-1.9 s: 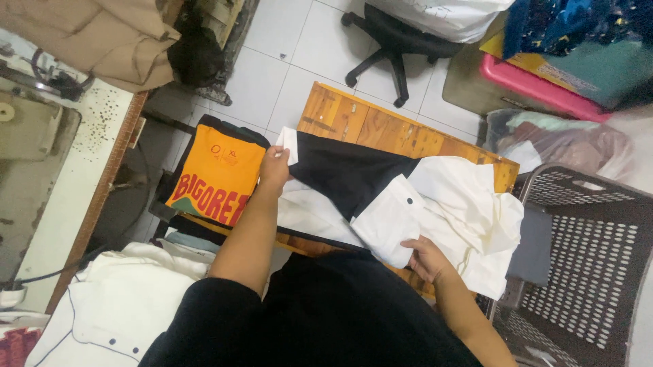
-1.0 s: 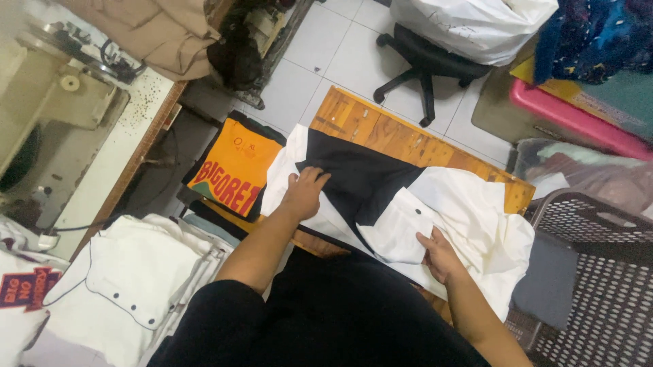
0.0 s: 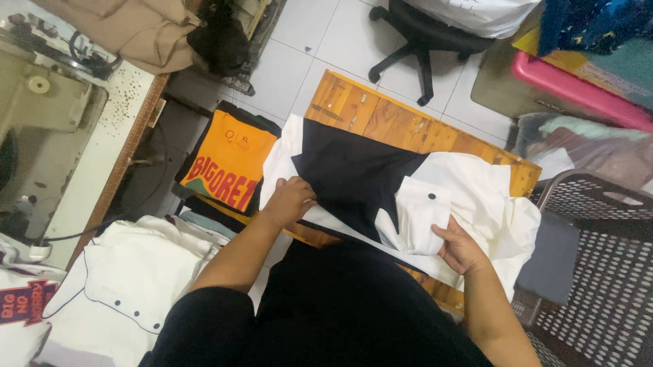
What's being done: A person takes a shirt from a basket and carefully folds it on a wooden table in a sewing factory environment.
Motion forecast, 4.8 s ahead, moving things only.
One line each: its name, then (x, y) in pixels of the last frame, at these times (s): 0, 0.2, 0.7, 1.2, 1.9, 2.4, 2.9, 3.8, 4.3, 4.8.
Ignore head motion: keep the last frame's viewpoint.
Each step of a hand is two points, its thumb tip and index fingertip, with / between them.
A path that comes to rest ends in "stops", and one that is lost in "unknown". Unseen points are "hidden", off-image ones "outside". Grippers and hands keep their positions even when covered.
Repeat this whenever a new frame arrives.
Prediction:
black and white long-sleeved shirt: (398, 204) (396, 203) (396, 205) (407, 204) (425, 192) (425, 172) (442, 174) (460, 183) (467, 191) (431, 200)
left hand: (316, 201)/(314, 199) (343, 221)/(352, 192) (332, 235)/(331, 225) (389, 258)/(395, 233) (355, 45)/(354, 40) (374, 16)/(375, 8) (353, 27)/(350, 21) (370, 11)/outside (389, 26)/(384, 17) (338, 110)/(327, 90)
right hand: (433, 226)/(433, 203) (420, 227)/(419, 203) (429, 250)/(426, 249) (505, 229)/(541, 218) (571, 235)/(569, 226) (541, 168)/(536, 167) (572, 166)/(578, 164) (595, 224)/(637, 215) (543, 278)/(533, 284) (543, 274)/(550, 280)

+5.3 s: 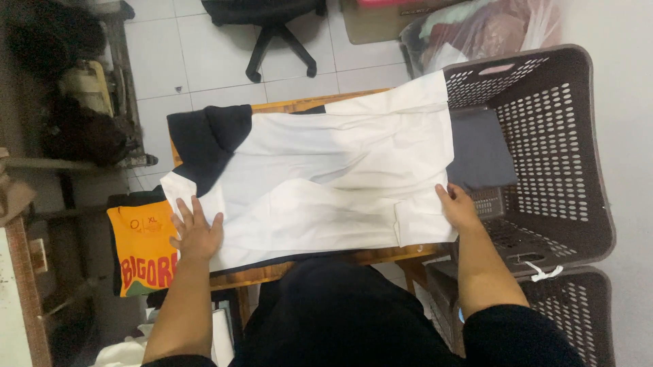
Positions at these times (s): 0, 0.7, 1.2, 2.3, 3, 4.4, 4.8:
black and white long-sleeved shirt: (316, 178) (313, 172) (316, 173) (325, 179) (330, 176) (338, 185) (343, 177)
left hand: (218, 212)/(194, 197) (256, 218)/(254, 212) (280, 215)/(268, 199) (299, 267)/(304, 266) (308, 235)/(298, 240) (318, 273)/(317, 275) (292, 244)/(286, 241)
right hand: (438, 185)/(449, 188) (447, 167)/(452, 172) (464, 177)/(470, 177) (445, 224)/(442, 216) (465, 214)/(470, 206) (484, 279)/(482, 277) (496, 249)/(491, 248)

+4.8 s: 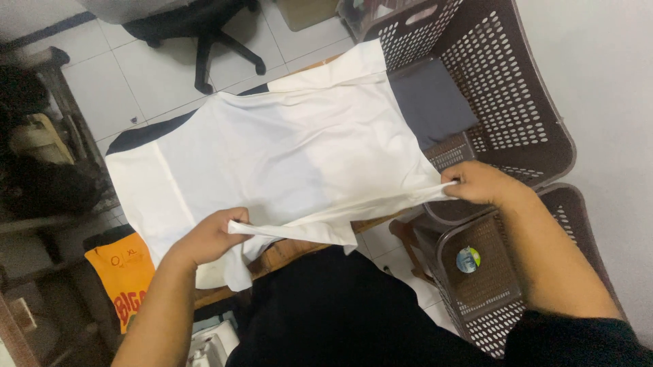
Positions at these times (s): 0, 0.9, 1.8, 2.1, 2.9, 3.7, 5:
black and white long-sleeved shirt: (281, 158) (265, 160) (271, 169) (270, 169) (270, 174) (258, 174) (268, 176)
left hand: (250, 236)/(243, 234) (204, 277)/(185, 254) (194, 269)/(184, 271) (177, 272)/(175, 270) (161, 292)/(165, 294) (219, 237)/(216, 214) (258, 238)/(260, 217)
right hand: (445, 189)/(444, 190) (408, 137)/(411, 137) (424, 161)/(431, 165) (427, 166)/(433, 170) (429, 175)/(435, 168) (269, 196)/(274, 188) (348, 177)/(354, 160)

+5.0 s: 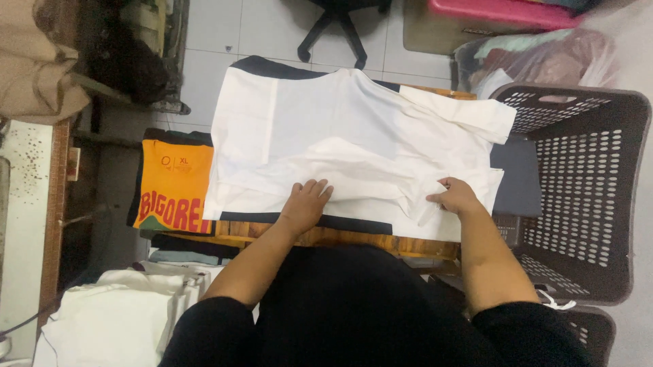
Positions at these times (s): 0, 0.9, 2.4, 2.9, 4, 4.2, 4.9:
black and white long-sleeved shirt: (357, 158) (358, 158) (364, 151) (359, 143) (386, 129) (391, 130) (387, 148)
left hand: (320, 207)/(331, 189) (319, 210)/(319, 183) (324, 189)/(329, 166) (320, 151)/(319, 140) (447, 98)/(460, 87) (418, 72)/(437, 40) (325, 77)/(326, 65)
right hand: (427, 198)/(438, 186) (454, 187)/(449, 179) (487, 139)/(517, 118) (454, 116)/(460, 89) (548, 93)/(533, 93) (538, 105)/(530, 102) (553, 136)/(546, 127)

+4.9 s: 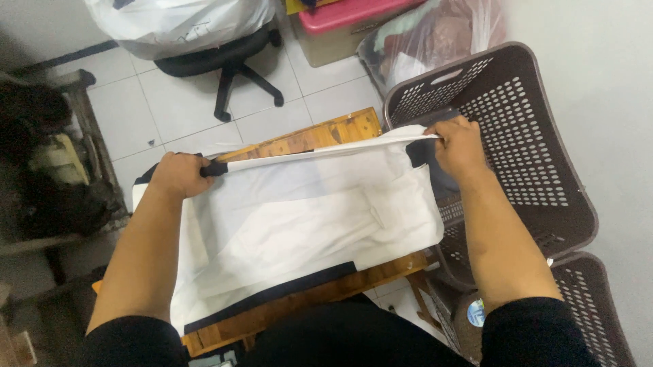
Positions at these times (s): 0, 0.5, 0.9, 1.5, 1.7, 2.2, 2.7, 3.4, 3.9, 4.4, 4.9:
black and white long-sleeved shirt: (296, 219) (298, 240) (297, 247) (299, 238) (299, 236) (304, 227) (293, 231) (238, 271) (186, 307) (214, 287) (201, 298)
left hand: (209, 180)/(208, 165) (182, 251)/(177, 243) (207, 296)/(199, 274) (226, 232)/(221, 224) (241, 221)/(240, 209) (233, 203)/(229, 202) (173, 239)/(168, 239) (184, 327)/(175, 325) (168, 317)/(157, 279) (184, 319)/(187, 312) (181, 336)/(181, 311)
right hand: (439, 141)/(428, 135) (453, 168)/(442, 162) (442, 205)/(437, 201) (426, 165)/(430, 169) (416, 159)/(418, 163) (441, 144)/(440, 147) (406, 169)/(408, 156) (174, 273)/(190, 248) outside (222, 307)/(216, 293) (221, 349)/(217, 335)

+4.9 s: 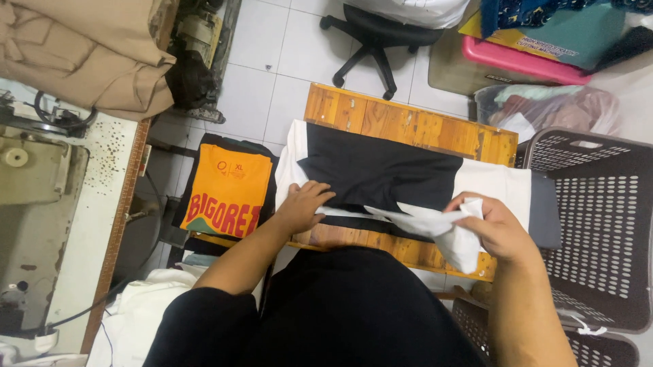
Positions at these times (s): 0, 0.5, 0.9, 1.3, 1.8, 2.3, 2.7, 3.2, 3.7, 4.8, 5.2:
black and white long-sleeved shirt: (400, 186) (401, 191) (405, 189) (408, 187) (415, 189) (420, 192) (433, 190) (428, 190) (409, 186) (401, 176) (401, 176)
left hand: (323, 215)/(332, 196) (312, 205)/(324, 194) (319, 182)/(323, 176) (316, 153)/(320, 161) (339, 165)/(337, 149) (399, 212)/(406, 207) (408, 217)/(412, 199) (306, 197)/(296, 182) (280, 188)/(269, 195) (285, 152)/(280, 163) (276, 163)/(274, 165)
right hand: (454, 219)/(446, 209) (447, 264)/(435, 254) (509, 224)/(521, 224) (524, 194)/(531, 196) (515, 188)/(521, 187) (515, 189)/(523, 186) (464, 197)/(470, 181) (438, 195)/(455, 171) (375, 197)/(376, 175) (358, 187)/(358, 168) (343, 185)/(341, 165)

